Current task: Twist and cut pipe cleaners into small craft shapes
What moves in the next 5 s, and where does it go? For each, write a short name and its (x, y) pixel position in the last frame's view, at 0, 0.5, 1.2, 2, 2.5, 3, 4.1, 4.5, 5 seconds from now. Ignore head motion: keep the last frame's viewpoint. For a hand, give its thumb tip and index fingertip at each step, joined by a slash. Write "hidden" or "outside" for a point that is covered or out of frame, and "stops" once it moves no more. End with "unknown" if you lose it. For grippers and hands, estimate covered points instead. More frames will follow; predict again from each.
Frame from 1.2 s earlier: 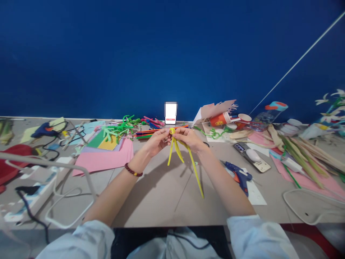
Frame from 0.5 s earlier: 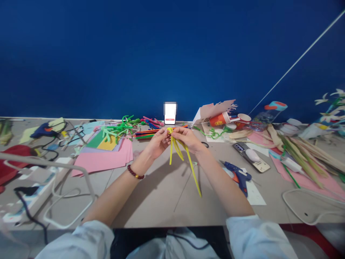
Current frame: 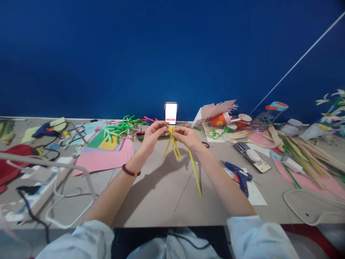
left hand: (167, 128)/(168, 124) (172, 134)/(173, 127) (173, 135)/(173, 127) (168, 129)/(169, 131) (168, 129)/(168, 132) (173, 133)/(171, 134) stops

